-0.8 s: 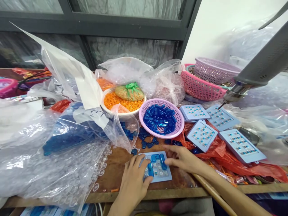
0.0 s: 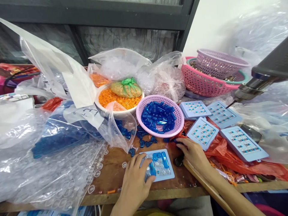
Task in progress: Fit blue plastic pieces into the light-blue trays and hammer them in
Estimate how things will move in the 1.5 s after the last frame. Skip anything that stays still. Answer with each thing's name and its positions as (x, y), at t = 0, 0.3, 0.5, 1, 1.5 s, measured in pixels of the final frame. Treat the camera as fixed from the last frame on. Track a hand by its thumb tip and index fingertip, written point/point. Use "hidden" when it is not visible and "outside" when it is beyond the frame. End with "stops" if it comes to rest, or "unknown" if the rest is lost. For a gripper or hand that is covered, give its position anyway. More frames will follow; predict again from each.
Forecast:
short blue plastic piece: hidden (163, 169) (158, 172) stops
left hand: (149, 175)/(152, 163) (149, 176)/(152, 163) (149, 177)/(152, 165) (153, 178)/(153, 165) (153, 182)/(155, 155)
right hand: (179, 143)/(174, 142) (168, 167)/(161, 165) (163, 171)/(157, 174) (162, 171)/(159, 169) (166, 164)/(168, 161)

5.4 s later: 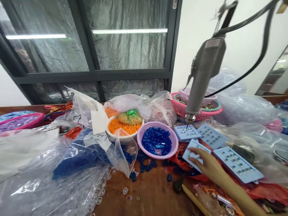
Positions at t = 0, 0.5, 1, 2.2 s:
light-blue tray: (197, 155) (198, 155) (160, 202) (157, 191)
right hand: (188, 161)/(187, 153) (197, 151)/(202, 144) (170, 201)/(169, 189) (164, 199)/(159, 196)

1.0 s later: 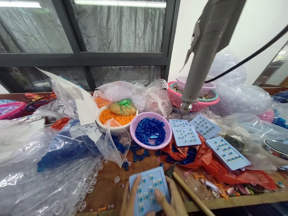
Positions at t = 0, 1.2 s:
light-blue tray: (149, 191) (149, 183)
left hand: (143, 204)/(135, 177) (149, 212)/(142, 172)
right hand: (159, 190)/(159, 177) (153, 188)/(149, 185)

